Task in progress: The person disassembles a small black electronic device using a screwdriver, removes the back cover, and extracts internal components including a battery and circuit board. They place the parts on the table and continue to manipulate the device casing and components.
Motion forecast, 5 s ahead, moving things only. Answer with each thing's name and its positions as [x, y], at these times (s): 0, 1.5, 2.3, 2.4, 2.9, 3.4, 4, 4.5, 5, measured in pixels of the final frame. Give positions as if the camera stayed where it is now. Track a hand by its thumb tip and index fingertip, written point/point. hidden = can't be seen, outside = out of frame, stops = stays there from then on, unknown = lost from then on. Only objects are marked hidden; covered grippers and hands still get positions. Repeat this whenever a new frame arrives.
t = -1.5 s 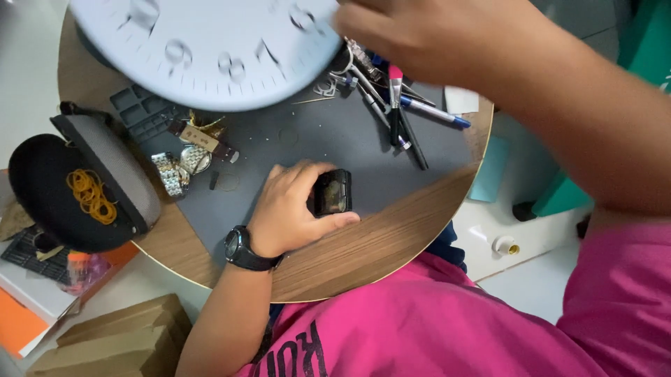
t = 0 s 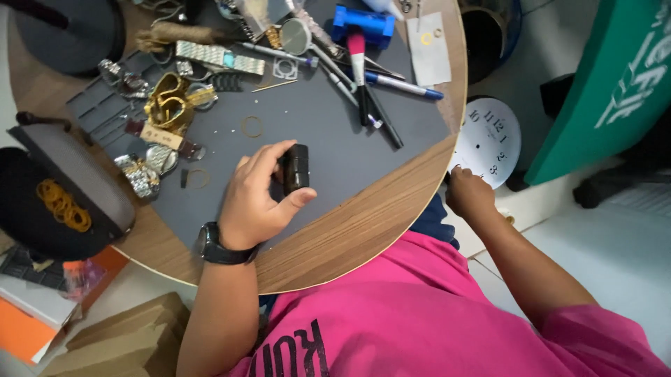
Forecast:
white round clock face: [484, 143] [449, 151] stops
black square clock movement: [296, 171] [286, 165] [278, 169] [277, 169] [197, 153] [216, 152] [194, 152] [196, 146] [191, 139]
translucent dark back cover: [291, 171] [283, 166] [277, 170] [275, 169] hidden hidden hidden hidden [186, 139]
silver precision screwdriver with blue bands: [278, 53] [278, 53] [260, 51] [258, 49] [295, 96] [264, 147] [254, 151] [272, 144] [266, 139]
pink brush with black handle: [359, 75] [334, 81] [286, 100] [278, 103] [226, 123] stops
silver precision screwdriver with purple band: [353, 101] [334, 101] [327, 140] [327, 140] hidden hidden hidden hidden hidden
left hand: [315, 193]/[291, 144] [304, 189]/[282, 134] [300, 193]/[278, 140] [298, 191]/[275, 139] [145, 144]/[205, 106] [178, 141]/[227, 101] [169, 148]/[199, 99] [175, 134]/[196, 96] [165, 123]/[182, 116]
right hand: [453, 195]/[458, 181] [342, 111]/[345, 92] [302, 57]/[287, 51] [304, 59]/[284, 52] [284, 124]/[255, 102] [257, 162]/[246, 163] [238, 166]/[233, 169] [255, 154]/[235, 152] [263, 149]/[230, 135]

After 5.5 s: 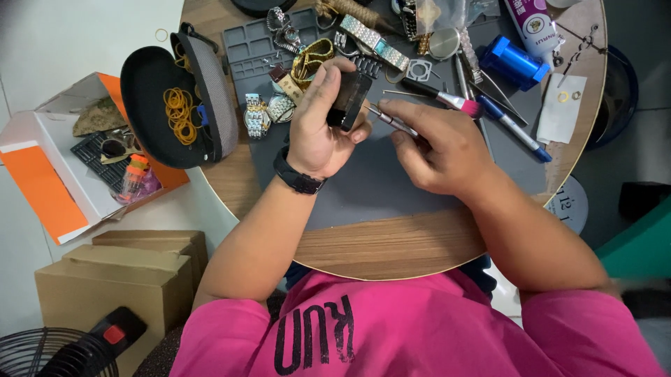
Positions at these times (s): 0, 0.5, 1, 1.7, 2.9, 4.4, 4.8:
black square clock movement: [349, 101] [353, 103] [354, 104] [356, 105] [354, 86] [348, 93] [372, 95]
translucent dark back cover: [346, 98] hidden hidden hidden [351, 84] [345, 94] hidden
silver precision screwdriver with blue bands: [395, 124] [391, 125] [388, 120] [388, 115] [429, 104] [411, 113] [398, 120]
left hand: [336, 72]/[352, 75] [344, 79]/[353, 80] [349, 78]/[352, 83] [356, 82]/[356, 82] [343, 69]/[353, 64] [315, 62]/[362, 71] [338, 108]/[370, 84]
right hand: [401, 131]/[385, 106] [398, 134]/[379, 107] [396, 134]/[376, 104] [401, 128]/[380, 102] [428, 114]/[436, 120] [412, 123]/[400, 120] [400, 130]/[388, 115]

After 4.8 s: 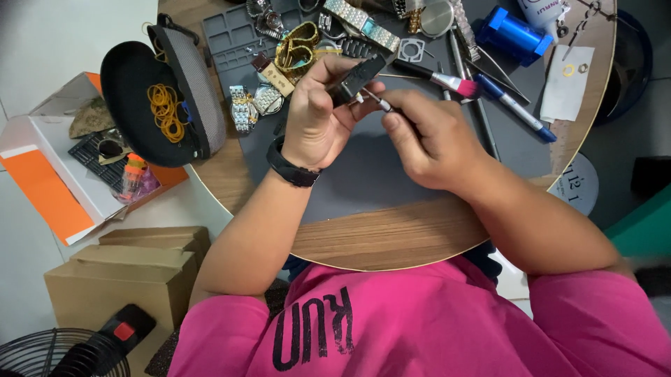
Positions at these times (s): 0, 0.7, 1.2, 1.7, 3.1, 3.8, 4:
silver precision screwdriver with blue bands: [387, 107] [391, 101] [395, 98] [397, 94] [400, 100] [397, 103] [396, 107]
left hand: [320, 98]/[356, 69] [339, 87]/[362, 55] [355, 94]/[366, 60] [362, 94]/[366, 60] [363, 118]/[369, 69] [365, 122]/[366, 65] [363, 124]/[368, 72]
right hand: [390, 117]/[377, 102] [397, 109]/[373, 103] [400, 107]/[381, 103] [402, 102]/[385, 102] [413, 109]/[405, 97] [407, 113]/[397, 101] [406, 116]/[389, 109]

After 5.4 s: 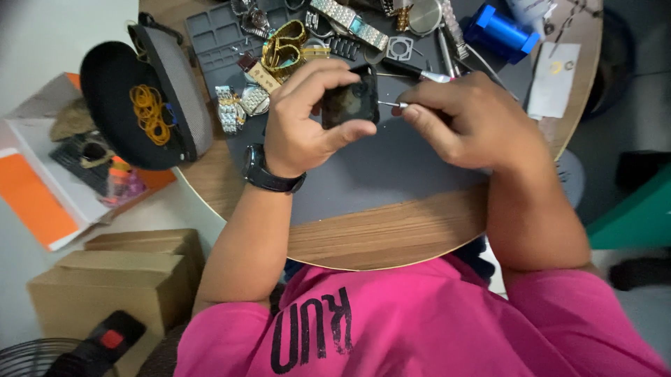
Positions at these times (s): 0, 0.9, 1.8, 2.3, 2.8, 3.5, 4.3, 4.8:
black square clock movement: [350, 99] [325, 93] [354, 108] [355, 93] [362, 105] [373, 93] [330, 90] [336, 97]
translucent dark back cover: [349, 102] [325, 93] [354, 108] [355, 93] [360, 104] [373, 90] [330, 89] [336, 95]
silver precision screwdriver with blue bands: [404, 106] [446, 28] [483, 50] [442, 85] [437, 105] [425, 147] [432, 77] [452, 84]
left hand: [369, 129]/[354, 77] [353, 117]/[331, 75] [386, 134]/[363, 85] [387, 124]/[364, 67] [371, 138]/[371, 84] [349, 123]/[375, 52] [307, 72]/[358, 61] [299, 58]/[363, 56]
right hand: [409, 109]/[404, 113] [447, 43]/[440, 34] [460, 51]/[462, 70] [404, 85]/[435, 97] [388, 112]/[426, 115] [394, 119]/[428, 130] [443, 69]/[422, 58] [417, 89]/[405, 85]

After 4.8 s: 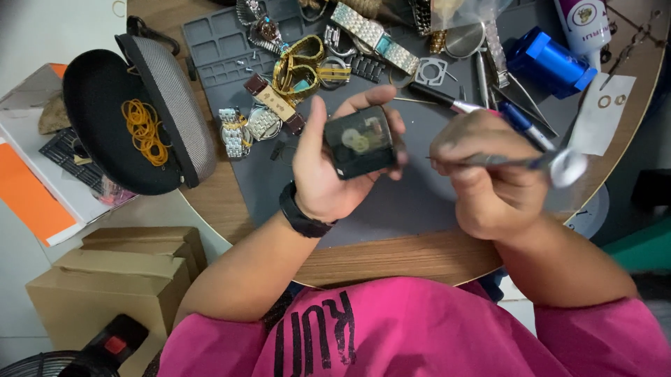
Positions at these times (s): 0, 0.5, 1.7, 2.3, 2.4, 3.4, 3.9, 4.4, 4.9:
black square clock movement: [360, 142] [362, 151] [353, 171] [360, 167] [362, 164] [377, 124] [383, 126] [391, 139] [383, 135]
translucent dark back cover: [360, 140] [358, 148] [348, 168] [354, 164] [356, 162] [377, 123] [383, 124] [397, 137] [386, 135]
silver precision screwdriver with blue bands: [508, 162] [494, 160] [444, 142] [468, 152] [466, 117] [472, 146] [486, 145] [498, 154] [492, 154]
left hand: [319, 98]/[393, 96] [348, 120]/[382, 113] [357, 159]/[372, 137] [363, 152]/[380, 128] [362, 148]/[382, 128] [351, 133]/[382, 72] [355, 135]/[379, 63] [386, 162]/[399, 98] [368, 154]/[381, 91]
right hand: [464, 164]/[448, 151] [460, 164]/[463, 144] [426, 157]/[409, 146] [436, 160]/[425, 144] [450, 124]/[432, 123] [432, 143]/[431, 133] [442, 139]/[439, 136] [441, 149]/[444, 150] [439, 154]/[442, 146]

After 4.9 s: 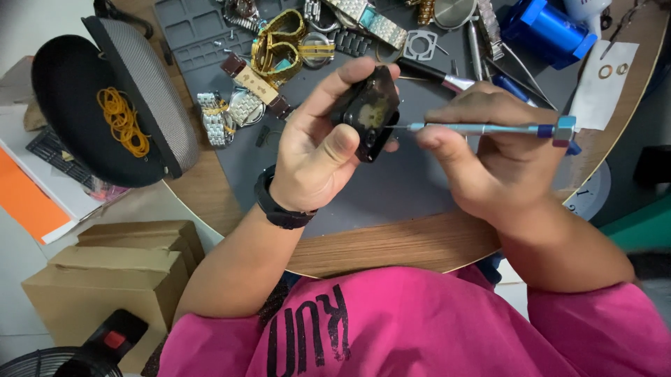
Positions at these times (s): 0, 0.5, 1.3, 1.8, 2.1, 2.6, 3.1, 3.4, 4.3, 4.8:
black square clock movement: [369, 113] [374, 116] [367, 129] [368, 120] [343, 110] [293, 94] [300, 99] [296, 100] [332, 109] [344, 120]
translucent dark back cover: [372, 112] [379, 115] [373, 127] [415, 90] [428, 68] [383, 141] [382, 157] [380, 170] [374, 182] [374, 182]
silver precision screwdriver with blue bands: [484, 129] [485, 131] [473, 114] [521, 95] [513, 83] [421, 125] [413, 132] [416, 134] [467, 143] [462, 158]
left hand: [352, 133]/[366, 65] [363, 136]/[380, 72] [329, 120]/[386, 82] [323, 92]/[389, 71] [309, 95]/[358, 63] [248, 75]/[298, 43] [261, 77]/[308, 48] [257, 77]/[306, 45] [307, 96]/[349, 60] [328, 111]/[361, 67]
right hand: [428, 131]/[432, 122] [427, 125]/[433, 128] [397, 170]/[448, 134] [439, 128]/[496, 93] [438, 102]/[482, 81] [408, 160]/[407, 135] [390, 173]/[403, 146] [382, 163]/[402, 139] [453, 150]/[436, 118] [447, 159]/[422, 131]

